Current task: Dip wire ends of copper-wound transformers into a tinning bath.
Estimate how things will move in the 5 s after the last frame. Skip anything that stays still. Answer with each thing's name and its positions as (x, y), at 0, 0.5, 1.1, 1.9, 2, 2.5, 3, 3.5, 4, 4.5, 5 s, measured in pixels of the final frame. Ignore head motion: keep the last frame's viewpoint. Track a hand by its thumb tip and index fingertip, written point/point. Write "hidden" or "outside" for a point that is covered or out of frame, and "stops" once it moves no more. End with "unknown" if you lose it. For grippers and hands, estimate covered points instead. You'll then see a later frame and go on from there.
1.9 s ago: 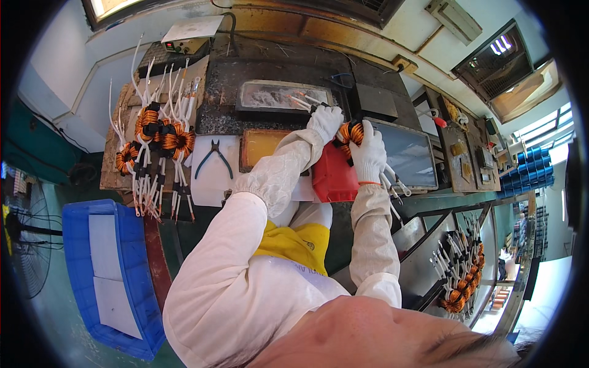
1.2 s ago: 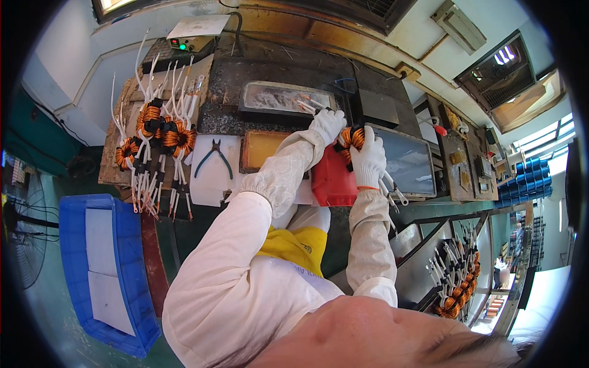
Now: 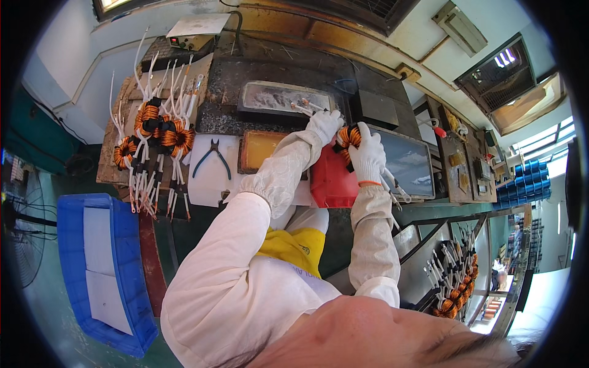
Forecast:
copper-wound toroidal transformer with white leads: (349, 138) (349, 138) (348, 137) (348, 138) (349, 138) (348, 138) (350, 141) (351, 141) (356, 147) (366, 165) (361, 159)
left hand: (335, 129)/(336, 127) (336, 128)/(336, 127) (335, 128)/(336, 126) (335, 128)/(337, 126) (335, 128)/(336, 126) (334, 128)/(336, 126) (336, 129)/(337, 128) (335, 130)/(336, 126) (323, 200)/(332, 192) (320, 197)/(331, 188) (353, 163)/(343, 145)
right hand: (353, 149)/(362, 126) (353, 148)/(362, 125) (353, 147)/(361, 129) (353, 148)/(361, 126) (353, 149)/(361, 126) (353, 148)/(361, 126) (354, 151)/(364, 130) (352, 150)/(365, 129) (354, 158)/(371, 139) (359, 175)/(382, 170) (356, 173)/(380, 162)

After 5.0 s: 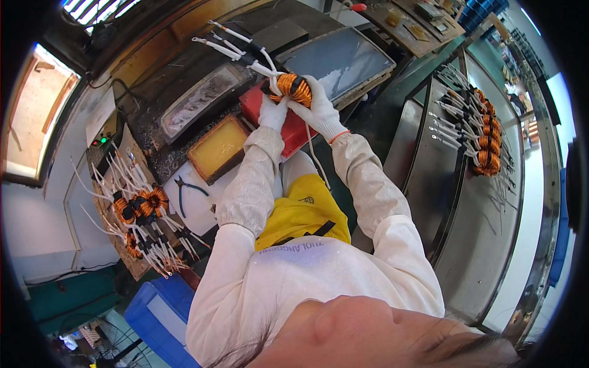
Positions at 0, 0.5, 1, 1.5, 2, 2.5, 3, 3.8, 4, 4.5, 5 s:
left hand: (290, 98)/(271, 92) (291, 101)/(275, 93) (291, 101)/(276, 94) (292, 102)/(275, 95) (293, 100)/(277, 93) (291, 107)/(277, 94) (269, 97)/(264, 83) (262, 76)/(251, 65) (261, 84)/(247, 73) (262, 86)/(244, 64) (270, 75)/(270, 54)
right hand: (292, 106)/(306, 79) (312, 164)/(316, 153) (326, 171)/(319, 158) (330, 179)/(325, 166) (345, 136)/(348, 120) (292, 105)/(302, 76) (294, 102)/(301, 75) (295, 100)/(301, 74) (294, 101)/(299, 73) (291, 100)/(296, 72) unknown

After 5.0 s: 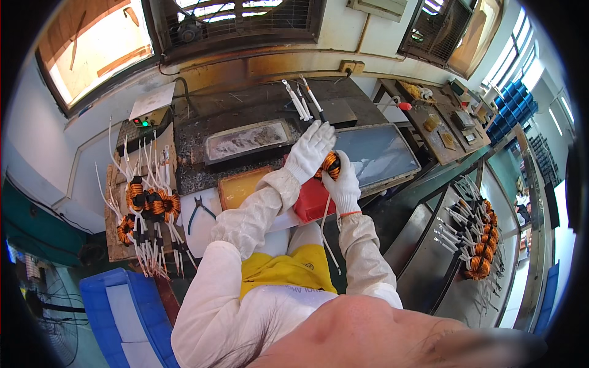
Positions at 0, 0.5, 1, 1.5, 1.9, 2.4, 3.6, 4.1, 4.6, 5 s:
copper-wound toroidal transformer with white leads: (329, 165) (327, 164) (327, 168) (316, 178) (315, 178) (326, 172) (330, 177) stops
left hand: (320, 146)/(326, 128) (319, 148)/(328, 136) (319, 176)/(307, 159) (302, 170)/(308, 165) (304, 171)/(307, 164) (318, 180)/(307, 162) (321, 181)/(312, 164) stops

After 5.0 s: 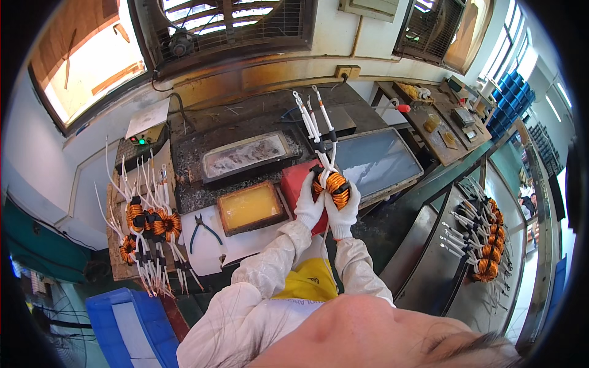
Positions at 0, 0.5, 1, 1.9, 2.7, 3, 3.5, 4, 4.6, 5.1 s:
copper-wound toroidal transformer with white leads: (332, 189) (327, 184) (331, 183) (460, 232) (472, 291) (472, 288) (477, 284) (481, 272) hidden hidden
left hand: (323, 192)/(310, 174) (315, 189)/(303, 173) (322, 188)/(325, 178) (336, 269)/(348, 263) (289, 248)/(298, 245) (299, 253)/(306, 249) (299, 262)/(306, 260) (308, 266)/(313, 264) (272, 253)/(277, 247) (199, 245)/(200, 237)
right hand: (327, 195)/(349, 182) (322, 195)/(345, 181) (333, 195)/(351, 178) (458, 243)/(473, 223) (476, 299)/(485, 286) (477, 290)/(485, 279) (463, 290)/(487, 279) (471, 279)/(490, 269) (481, 258)/(496, 250) (316, 261)/(312, 254)

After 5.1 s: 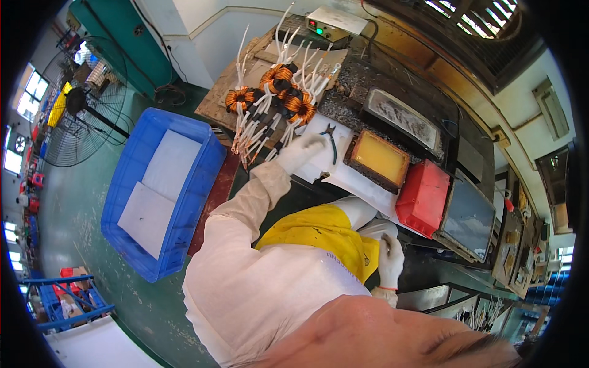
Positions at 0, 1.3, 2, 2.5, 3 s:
copper-wound toroidal transformer with white leads: (277, 80) (272, 82) (274, 76) (264, 63) (352, 106)
left hand: (320, 148)/(323, 143) (276, 100)/(267, 104) (274, 98)/(272, 102) (266, 86)/(262, 92) (312, 123)/(310, 109)
right hand: (385, 244)/(387, 236) (369, 234)/(371, 227) (384, 240)/(386, 236) (389, 234)/(391, 228) (423, 159)/(430, 142)

